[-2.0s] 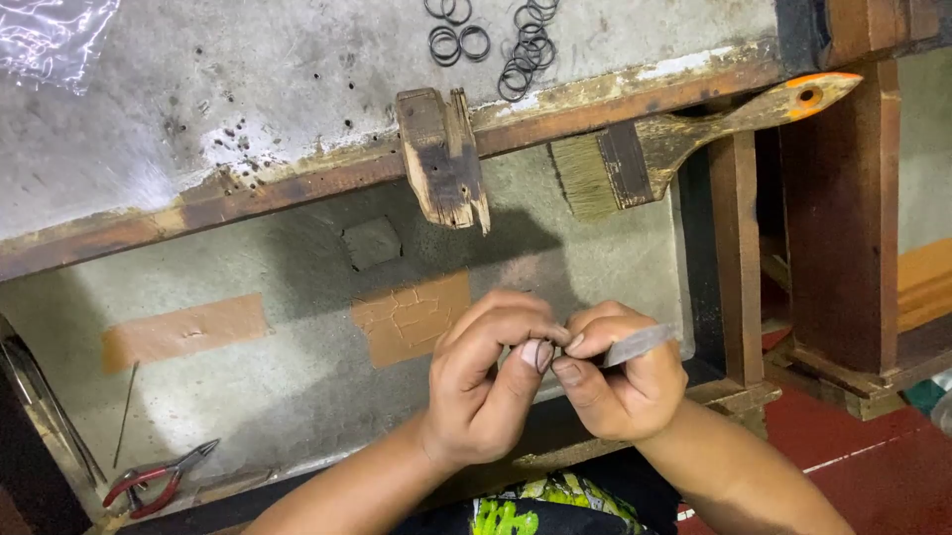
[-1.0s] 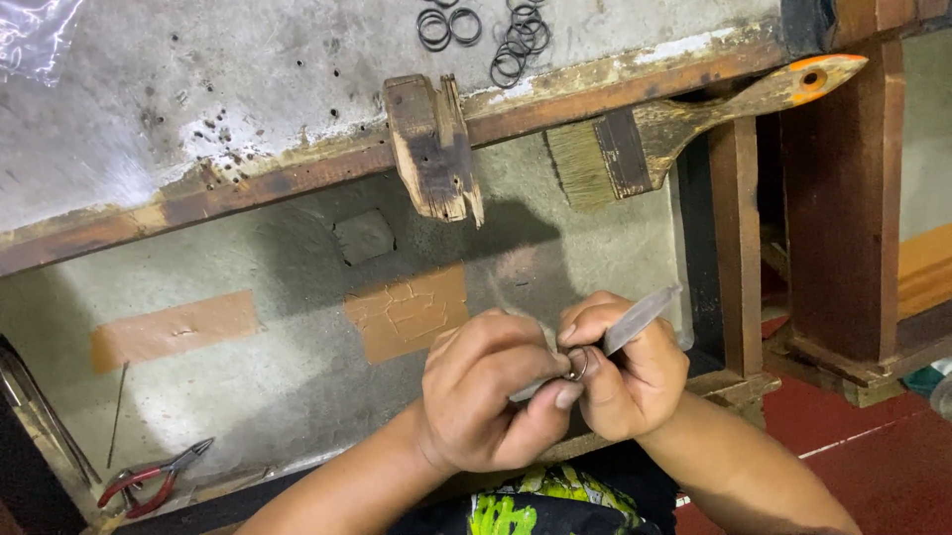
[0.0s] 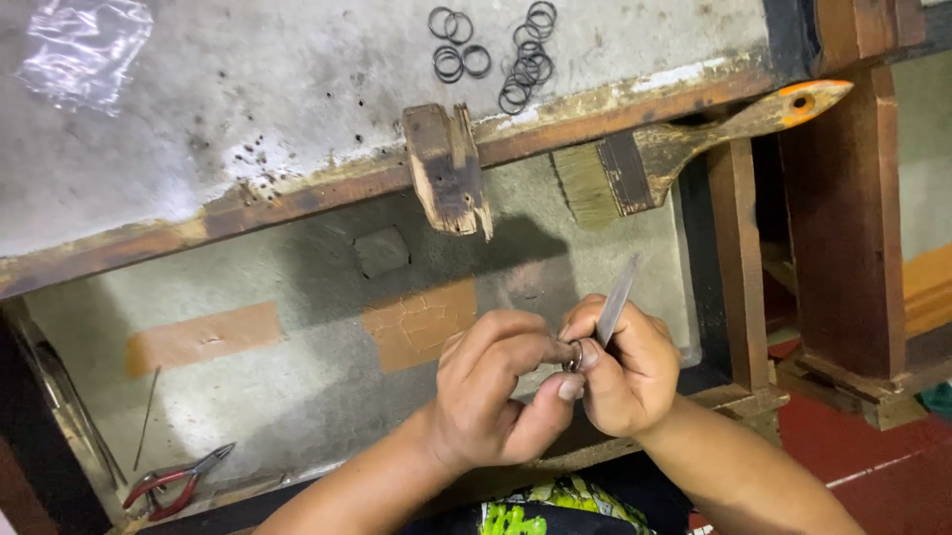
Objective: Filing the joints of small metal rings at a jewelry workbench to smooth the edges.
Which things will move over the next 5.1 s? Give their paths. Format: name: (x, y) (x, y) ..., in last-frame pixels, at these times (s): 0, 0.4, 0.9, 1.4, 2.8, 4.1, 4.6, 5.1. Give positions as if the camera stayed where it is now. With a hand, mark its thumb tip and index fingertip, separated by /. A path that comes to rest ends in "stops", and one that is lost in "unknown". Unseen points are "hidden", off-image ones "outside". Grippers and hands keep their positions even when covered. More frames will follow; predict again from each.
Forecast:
flat metal hand file: (614, 305) (610, 287) (622, 306) (614, 318) (494, 220) (464, 214) (551, 239) (468, 214)
small dark metal ring: (573, 358) (570, 344) (574, 359) (556, 343) (483, 243) stops
left hand: (566, 378)/(557, 347) (570, 365)/(556, 341) (578, 386)/(557, 353) (550, 352)/(547, 325) (478, 247)/(474, 242) (480, 253)/(467, 251) stops
right hand: (587, 344)/(570, 338) (588, 330)/(568, 325) (594, 347)/(575, 348) (583, 353)/(575, 343) (536, 258)/(529, 237) (513, 245)/(511, 229) (588, 270)/(589, 254) (516, 246)/(517, 231)

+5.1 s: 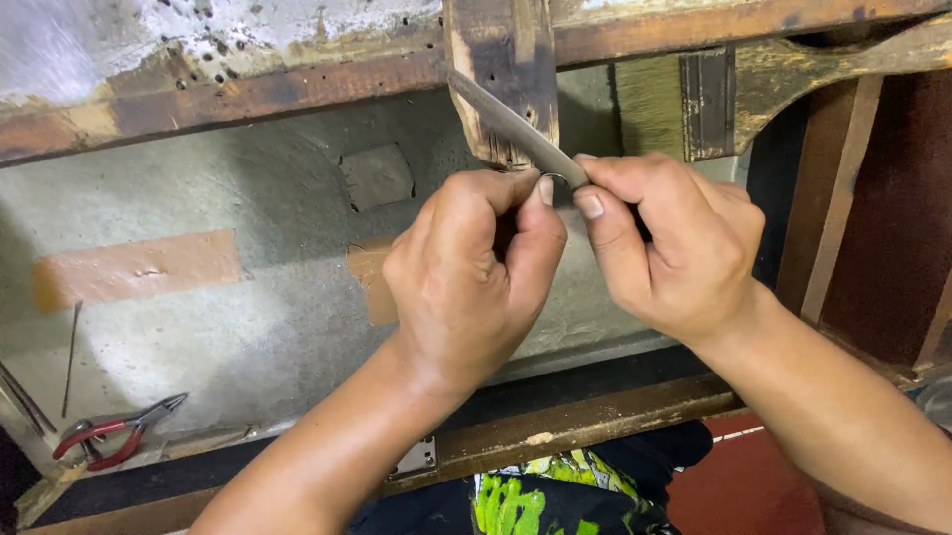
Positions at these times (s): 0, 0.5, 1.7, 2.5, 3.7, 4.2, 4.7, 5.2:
flat metal hand file: (524, 137) (586, 184) (715, 282) (713, 293) (701, 269) (694, 274) (582, 142) (541, 153)
small dark metal ring: (555, 187) (554, 187) (627, 322) (622, 319) (639, 332) (626, 323) (553, 193) (552, 185)
left hand: (534, 196)/(518, 193) (538, 198)/(524, 191) (614, 349)/(610, 317) (601, 322)/(614, 310) (648, 373)/(631, 342) (625, 349)/(616, 319) (538, 191)/(536, 185) (544, 187)/(545, 186)
right hand: (589, 191)/(589, 169) (636, 230)/(639, 211) (643, 323)/(642, 294) (624, 362)/(638, 306) (649, 312)/(622, 294) (648, 319)/(619, 298) (637, 194)/(601, 190) (603, 186)/(583, 183)

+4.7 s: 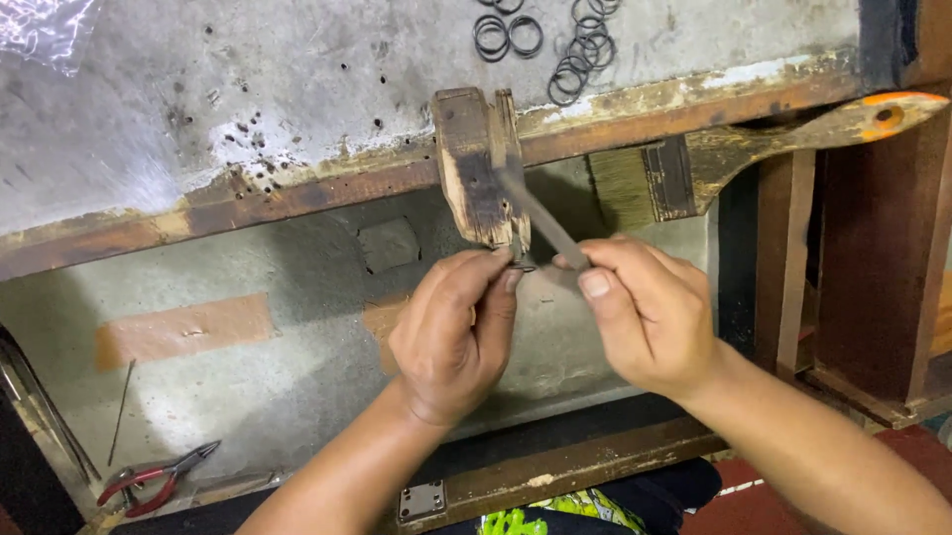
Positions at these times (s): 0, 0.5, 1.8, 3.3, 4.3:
flat metal hand file: (546, 223) (515, 230) (559, 254) (543, 245) (622, 297)
small dark metal ring: (522, 266) (524, 258) (526, 255) (528, 259) (569, 333)
left hand: (511, 264)/(508, 260) (518, 258)/(517, 259) (521, 259)/(516, 261) (524, 270)/(506, 265) (562, 364)/(551, 352)
right hand: (591, 265)/(566, 258) (566, 257)/(553, 252) (602, 272)/(594, 260) (593, 267)/(587, 256) (590, 330)/(587, 309)

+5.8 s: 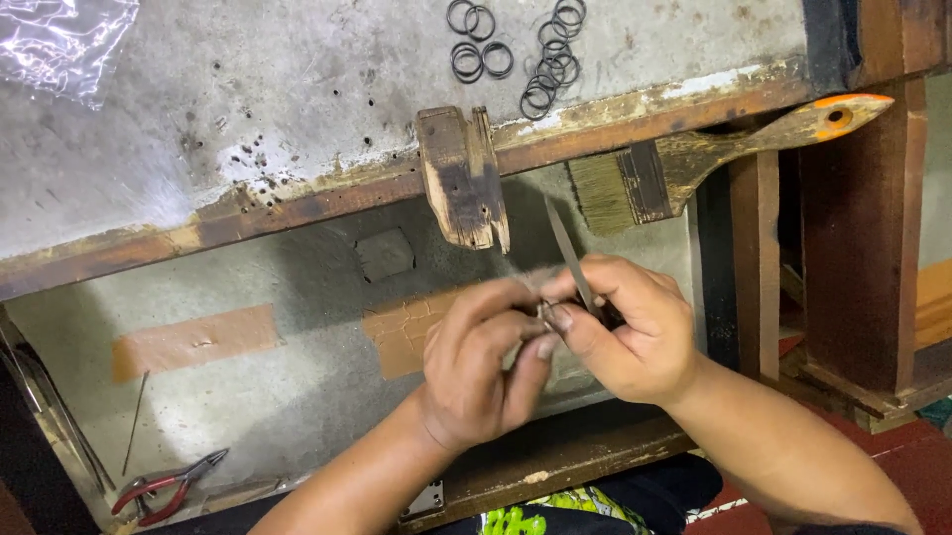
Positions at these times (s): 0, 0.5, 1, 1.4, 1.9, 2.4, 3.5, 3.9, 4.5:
flat metal hand file: (573, 262) (539, 254) (550, 270) (561, 265) (547, 266) (570, 242) (557, 256) (559, 246) (545, 254)
small dark metal ring: (546, 314) (507, 268) (502, 262) (496, 261) (493, 256) (500, 258) (497, 249) stops
left hand: (547, 342)/(530, 328) (506, 288)/(500, 277) (511, 279)/(484, 261) (502, 277)/(481, 263) (504, 269)/(479, 263) (510, 271)/(512, 271) (500, 263)/(459, 242) stops
right hand: (560, 311)/(552, 288) (574, 323)/(559, 258) (590, 308)/(568, 265) (599, 307)/(581, 266) (592, 299)/(571, 259) (606, 278)/(591, 238) (626, 264)/(585, 249) (628, 261)/(593, 241) (607, 257)/(573, 245)

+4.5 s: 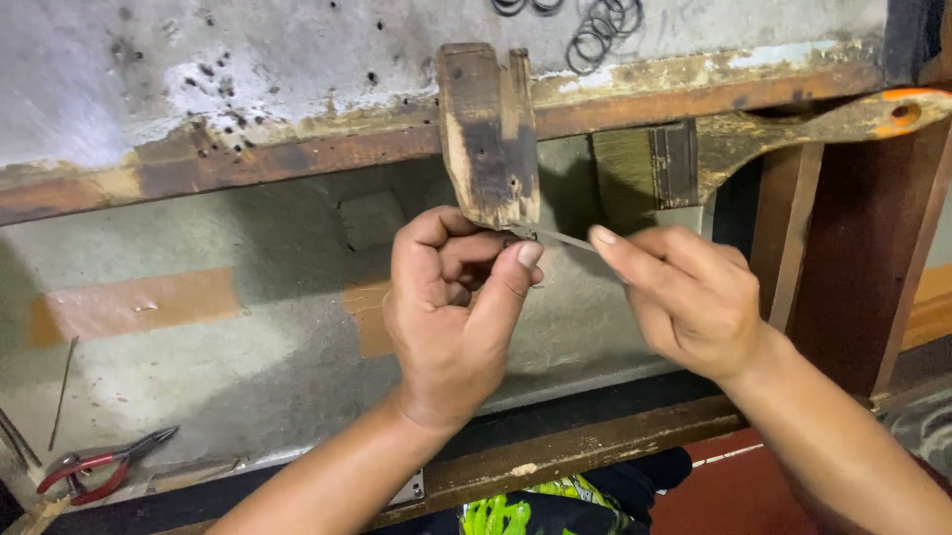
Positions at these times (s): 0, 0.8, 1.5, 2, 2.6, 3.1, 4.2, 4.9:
flat metal hand file: (568, 241) (560, 239) (541, 232) (537, 229) (516, 225) (612, 232) (665, 291) (707, 212)
small dark metal ring: (522, 236) (524, 237) (521, 239) (519, 237) (514, 241) (576, 290) (609, 329) (579, 299)
left hand: (528, 251)/(478, 225) (529, 256)/(476, 224) (526, 255)/(473, 224) (525, 253)/(475, 223) (523, 254)/(474, 221) (567, 311)/(549, 286) (587, 348)/(598, 303) (570, 292)/(559, 295)
right hand: (636, 251)/(605, 235) (620, 256)/(594, 240) (600, 261)/(580, 235) (600, 256)/(575, 234) (584, 249)/(559, 230) (611, 301)/(599, 259) (607, 339)/(612, 322) (640, 268)/(642, 263)

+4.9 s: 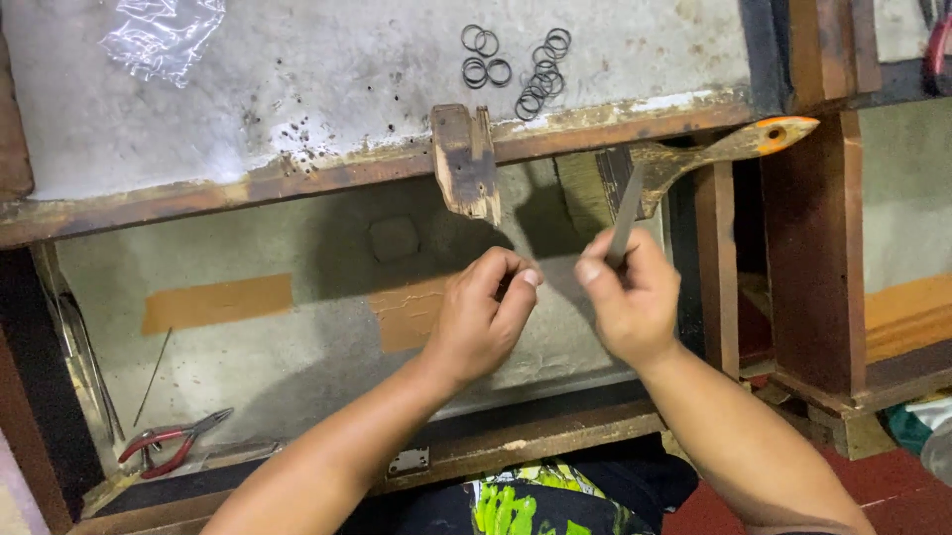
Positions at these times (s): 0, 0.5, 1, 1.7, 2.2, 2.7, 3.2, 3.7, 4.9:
flat metal hand file: (626, 213) (699, 180) (706, 172) (658, 164) (669, 163) (655, 170) (566, 269) (564, 294) (561, 320)
small dark metal ring: (533, 269) hidden hidden (625, 374) (625, 374) (625, 374) hidden hidden hidden
small dark metal ring: (473, 70) (473, 70) (473, 70) (473, 70) (492, 85) (513, 189) (536, 298) (529, 309) (529, 322)
left hand: (532, 273)/(528, 279) (555, 294)/(550, 292) (562, 316)/(574, 300) (464, 66)/(449, 69) (472, 67)/(471, 77) (489, 64)/(478, 59) (526, 305)/(534, 285) (515, 315)/(519, 308) (514, 320)/(514, 317)
right hand: (583, 255)/(588, 254) (648, 218)/(641, 225) (658, 212)/(650, 216) (636, 223)/(617, 202) (646, 221)/(624, 204) (633, 227)/(613, 212) (541, 310)/(542, 300) (532, 320)/(543, 312) (533, 327)/(542, 320)

